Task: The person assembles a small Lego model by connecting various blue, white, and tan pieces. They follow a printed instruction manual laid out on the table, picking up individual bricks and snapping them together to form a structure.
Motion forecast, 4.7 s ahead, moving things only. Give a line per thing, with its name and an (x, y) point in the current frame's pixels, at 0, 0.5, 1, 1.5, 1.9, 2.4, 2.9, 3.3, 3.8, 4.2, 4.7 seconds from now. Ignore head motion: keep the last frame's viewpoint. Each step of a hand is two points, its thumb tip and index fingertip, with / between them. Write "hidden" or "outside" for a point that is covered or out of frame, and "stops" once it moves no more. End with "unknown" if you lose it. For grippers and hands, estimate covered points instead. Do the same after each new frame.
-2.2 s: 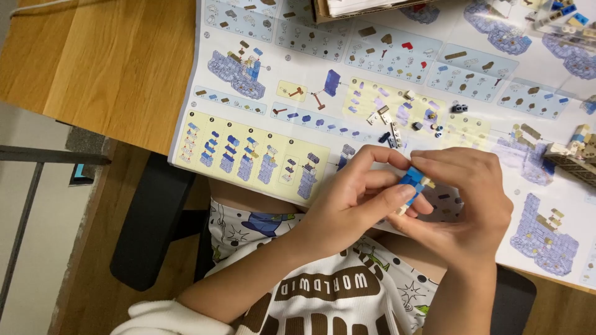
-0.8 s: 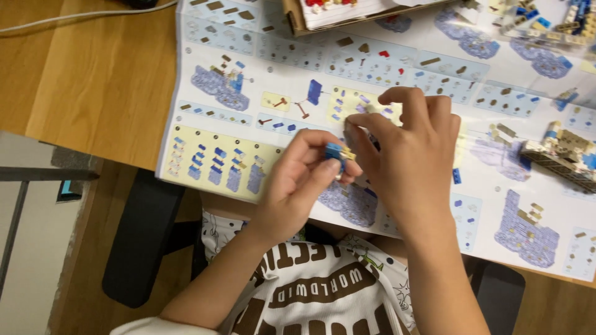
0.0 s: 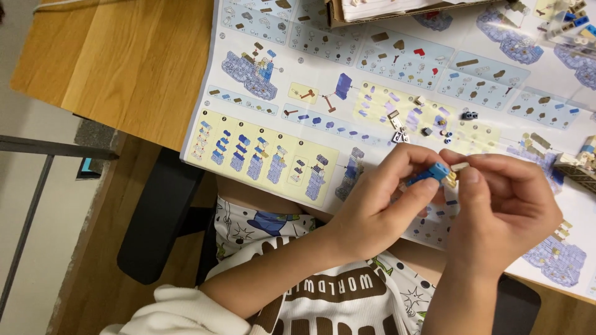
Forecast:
blue, white and tan Lego assembly: (430, 176) (427, 164) (423, 200) (417, 182) (415, 178) (417, 178) (421, 177) (414, 175) (415, 175) (410, 172) (409, 173)
small white Lego plate: (459, 167) (469, 165) (455, 202) (441, 181) (441, 176) (444, 177) (446, 176) (439, 174) (439, 176) (431, 170) (434, 171)
left hand: (435, 185)/(445, 169) (433, 174)/(438, 153) (428, 209)/(445, 193) (426, 188)/(434, 169) (422, 183)/(432, 165) (424, 186)/(434, 167) (425, 183)/(435, 167) (415, 177)/(429, 165) (412, 178)/(426, 168) (408, 175)/(421, 165) (406, 178)/(417, 166)
right hand: (466, 164)/(476, 164) (461, 167)/(485, 173) (446, 201)/(460, 194) (439, 181)/(445, 173) (434, 179)/(444, 174) (438, 180)/(451, 175) (436, 182)/(452, 173) (435, 182)/(444, 174) (440, 182)/(445, 176) (434, 175)/(435, 168) (435, 173)/(436, 166)

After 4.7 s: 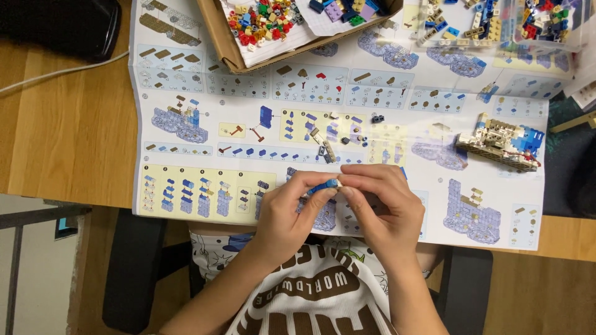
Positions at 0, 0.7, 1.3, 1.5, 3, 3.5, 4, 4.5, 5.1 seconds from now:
blue, white and tan Lego assembly: (324, 187) (332, 189) (332, 186) (332, 185) (332, 179) (333, 180) (333, 181) (332, 180) (336, 183)
small white Lego plate: (339, 183) (343, 176) (343, 175) (345, 173) (345, 172) (344, 174) (343, 178) (341, 177) (346, 181)
left hand: (325, 191)/(331, 178) (336, 190)/(340, 179) (335, 186)/(338, 179) (335, 183)/(341, 173) (336, 182)/(340, 187) (336, 182)/(338, 191) (335, 186)/(335, 195) (336, 188)/(330, 191) (338, 190)/(330, 197)
right hand: (343, 183)/(341, 178) (312, 207)/(343, 168) (322, 194)/(346, 173) (320, 192)/(345, 165) (355, 174)/(345, 167) (355, 180)/(344, 174) (359, 181)/(347, 182) (352, 186)/(345, 176) (357, 187)/(346, 185)

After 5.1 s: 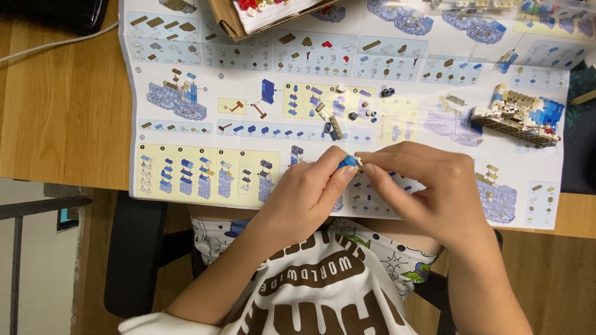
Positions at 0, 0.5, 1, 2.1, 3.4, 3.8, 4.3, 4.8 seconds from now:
blue, white and tan Lego assembly: (347, 165) (349, 172) (349, 176) (332, 175) (342, 168) (341, 165) (337, 163) (343, 164)
small white Lego plate: (359, 161) (359, 170) (357, 174) (340, 153) (341, 147) (339, 147) (335, 144) (345, 145)
left hand: (349, 172)/(339, 180) (351, 181)/(337, 187) (351, 185)/(337, 190) (332, 152)/(337, 185) (343, 157)/(359, 183) (340, 159)/(357, 182) (337, 156)/(358, 176) (353, 168)/(355, 194)
right hand: (370, 168)/(358, 166) (369, 179)/(360, 176) (368, 186)/(356, 171) (315, 205)/(340, 138) (333, 173)/(346, 141) (330, 179)/(348, 151) (327, 174)/(341, 140) (345, 176)/(347, 140)

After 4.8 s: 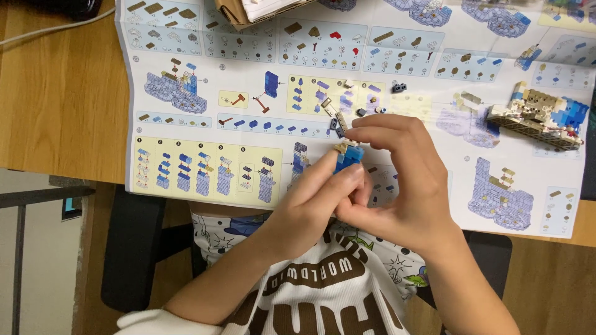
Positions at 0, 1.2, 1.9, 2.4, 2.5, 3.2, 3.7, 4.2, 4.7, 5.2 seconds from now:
blue, white and tan Lego assembly: (348, 163) (350, 161) (349, 163) (348, 157) (341, 162) (338, 158) (337, 162) (335, 161) (343, 168) (338, 143)
small white Lego plate: (351, 142) hidden hidden (356, 149) (347, 139) (345, 134) (345, 138) (342, 136) (344, 151) (347, 168)
left hand: (359, 168)/(360, 195) (345, 164)/(338, 192) (351, 167)/(333, 194) (348, 157)/(353, 190) (341, 149)/(357, 184) (336, 141)/(353, 160) (339, 148)/(345, 171) (328, 148)/(335, 133) (343, 158)/(359, 169) (340, 148)/(336, 131)
right hand: (350, 176)/(353, 137) (330, 191)/(373, 171) (336, 193)/(371, 174) (336, 184)/(355, 154) (328, 183)/(358, 141) (319, 182)/(348, 128) (324, 173)/(362, 152) (315, 184)/(349, 147) (321, 190)/(363, 167) (331, 186)/(354, 134)

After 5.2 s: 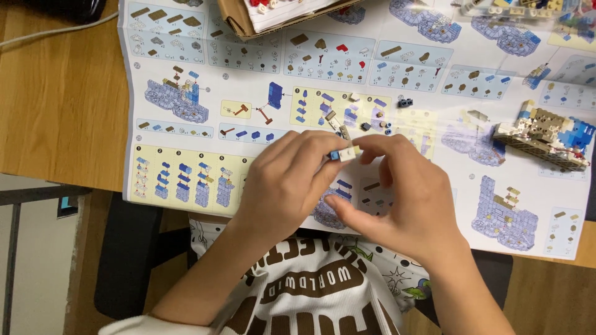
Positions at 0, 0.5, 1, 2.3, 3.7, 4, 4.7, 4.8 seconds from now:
blue, white and tan Lego assembly: (343, 155) (349, 182) (349, 190) (350, 167) (348, 165) (381, 165) (461, 162) (458, 161)
small white Lego plate: (351, 182) (354, 203) hidden hidden (357, 155) (398, 149) (487, 149) (483, 148)
left hand: (345, 161)/(342, 143) (338, 173)/(353, 174) (350, 202)/(365, 202) (340, 172)/(347, 175) (344, 182)/(344, 158) (334, 170)/(336, 138) (374, 135)/(387, 125) (370, 130)/(391, 125)
right hand: (334, 198)/(360, 146) (352, 206)/(345, 154) (358, 220)/(343, 164) (375, 172)/(374, 179) (357, 177)/(364, 143) (387, 173)/(406, 134) (466, 177)/(490, 146) (461, 176)/(485, 145)

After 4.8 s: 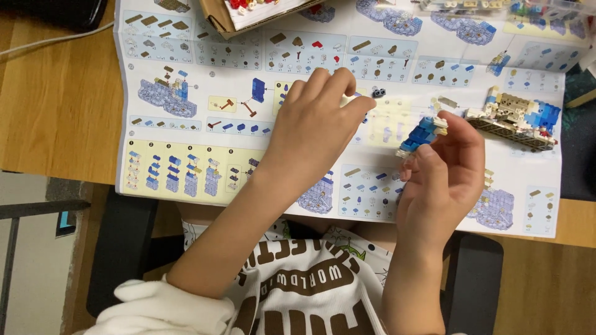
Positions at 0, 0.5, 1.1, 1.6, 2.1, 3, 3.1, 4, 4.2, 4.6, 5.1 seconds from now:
blue, white and tan Lego assembly: (421, 136) (415, 136) (351, 153) (337, 151) (337, 150) (337, 150) (337, 149) (330, 147) (338, 143) (348, 145) (343, 148)
small white Lego plate: (441, 122) (432, 120) (358, 135) (341, 134) (340, 133) (338, 135) (338, 134) (337, 130) (346, 130) (362, 130) (358, 135)
tiny light blue Lego piece: (363, 115) (355, 122) (344, 133) (329, 134) (330, 139) (332, 141) (332, 141) (334, 135) (344, 133) (365, 128) (363, 133)
left hand: (343, 116)/(362, 110) (335, 100)/(352, 111) (330, 136)/(333, 129) (321, 142)/(319, 128) (321, 143)/(321, 129) (323, 143)/(325, 130) (322, 144)/(325, 130) (319, 148)/(320, 117) (330, 163)/(327, 126) (329, 171)/(322, 159) (323, 172)/(303, 186)
right hand: (425, 150)/(442, 119) (418, 148)/(431, 115) (358, 151)/(354, 133) (347, 150)/(335, 123) (346, 147)/(338, 121) (346, 147)/(336, 128) (344, 146)/(336, 128) (339, 148)/(349, 120) (345, 146)/(356, 125) (361, 143)/(375, 121) (350, 150)/(363, 123)

